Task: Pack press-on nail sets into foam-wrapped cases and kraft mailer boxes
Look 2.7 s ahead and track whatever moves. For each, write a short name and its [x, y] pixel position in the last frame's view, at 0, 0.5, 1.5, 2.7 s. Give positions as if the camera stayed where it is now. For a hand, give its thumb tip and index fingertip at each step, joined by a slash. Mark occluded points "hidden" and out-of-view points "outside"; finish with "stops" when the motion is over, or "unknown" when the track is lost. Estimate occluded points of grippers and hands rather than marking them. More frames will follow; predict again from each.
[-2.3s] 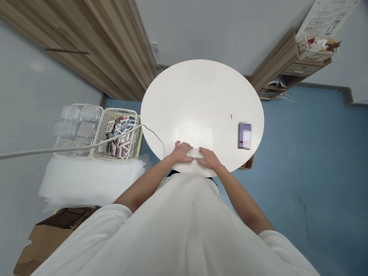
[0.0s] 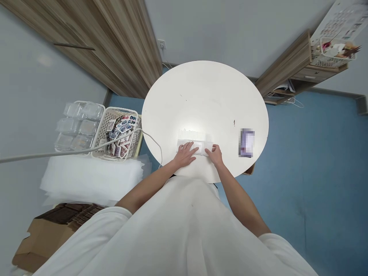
left hand: [195, 158]/[198, 149] [199, 161]/[201, 148] [184, 153]/[181, 152] [197, 157]/[197, 150]
right hand: [207, 150]/[210, 147] [203, 152]/[202, 150] [196, 158]/[196, 145] [200, 155]/[199, 145]

